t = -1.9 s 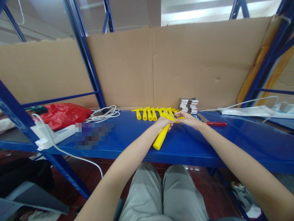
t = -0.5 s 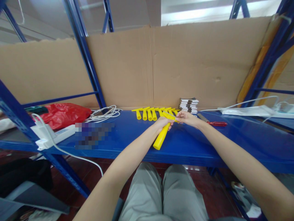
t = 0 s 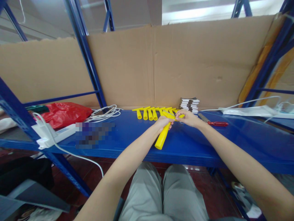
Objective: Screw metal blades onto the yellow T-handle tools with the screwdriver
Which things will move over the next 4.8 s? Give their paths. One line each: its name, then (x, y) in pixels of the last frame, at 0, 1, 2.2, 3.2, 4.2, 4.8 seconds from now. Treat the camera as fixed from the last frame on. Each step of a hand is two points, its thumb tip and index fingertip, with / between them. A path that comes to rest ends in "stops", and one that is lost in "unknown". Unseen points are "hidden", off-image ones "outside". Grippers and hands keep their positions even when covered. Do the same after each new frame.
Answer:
yellow T-handle scraper: (164, 131) (163, 129) (158, 121) (160, 122) (158, 126) (157, 127)
left hand: (174, 121)/(173, 121) (172, 118)/(170, 120) (171, 111)/(166, 117) (173, 113)/(168, 117) (166, 116)/(165, 118) (164, 117)/(164, 118)
right hand: (175, 118)/(177, 119) (179, 112)/(179, 114) (177, 108)/(175, 109) (175, 109)/(176, 107) (208, 120)/(208, 119) (210, 126)/(209, 126)

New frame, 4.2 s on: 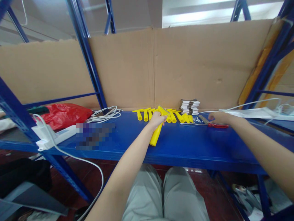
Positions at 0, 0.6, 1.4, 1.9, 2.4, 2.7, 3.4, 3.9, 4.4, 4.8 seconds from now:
red-handled screwdriver: (209, 125) (210, 127) (197, 116) (197, 118) (197, 118) (197, 118) (196, 118) (196, 120) stops
left hand: (166, 117)/(166, 119) (164, 119)/(165, 119) (163, 120)/(164, 120) (163, 120)/(164, 120) (164, 120)/(165, 121) (164, 120)/(165, 121) (162, 120)/(163, 121) stops
right hand: (208, 121)/(209, 121) (211, 127)/(210, 127) (198, 117)/(195, 117) (198, 119)/(195, 118) (198, 119)/(196, 119) (198, 119)/(196, 119) (198, 119)/(196, 117) (197, 121)/(197, 121) stops

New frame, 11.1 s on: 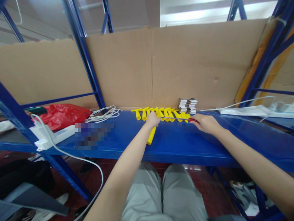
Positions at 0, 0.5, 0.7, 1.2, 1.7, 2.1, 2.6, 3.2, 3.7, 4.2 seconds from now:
yellow T-handle scraper: (153, 128) (153, 128) (153, 128) (153, 128) (153, 128) (153, 128) (153, 129) (154, 128) (156, 125) (161, 124)
red-handled screwdriver: (189, 120) (189, 120) (189, 120) (189, 120) (189, 121) (190, 121) (194, 121) (200, 124) stops
left hand: (158, 119)/(159, 121) (158, 119)/(158, 120) (158, 119)/(158, 120) (158, 119)/(158, 120) (158, 119)/(159, 120) (159, 119)/(159, 121) (158, 119)/(158, 121) (159, 118)/(159, 120) (162, 115)/(162, 111) (168, 121)/(174, 115)
right hand: (191, 120)/(191, 120) (192, 120)/(192, 120) (191, 121)/(190, 119) (191, 121)/(191, 120) (191, 122)/(191, 121) (191, 122)/(191, 122) (195, 122)/(195, 122) (200, 125)/(200, 125) (199, 123)/(201, 124) (199, 121)/(200, 123)

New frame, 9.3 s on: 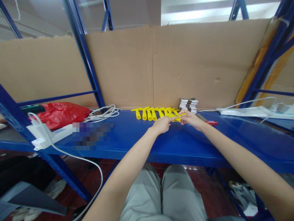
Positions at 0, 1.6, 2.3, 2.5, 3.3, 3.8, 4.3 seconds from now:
small metal screw: hidden hidden hidden hidden hidden (189, 111) (178, 114)
left hand: (169, 124)/(176, 118) (168, 117)/(172, 109) (169, 118)/(175, 110) (169, 118)/(174, 110) (172, 119)/(175, 110) (175, 120)/(174, 112) (175, 122)/(175, 114)
right hand: (177, 118)/(179, 115) (202, 120)/(200, 123) stops

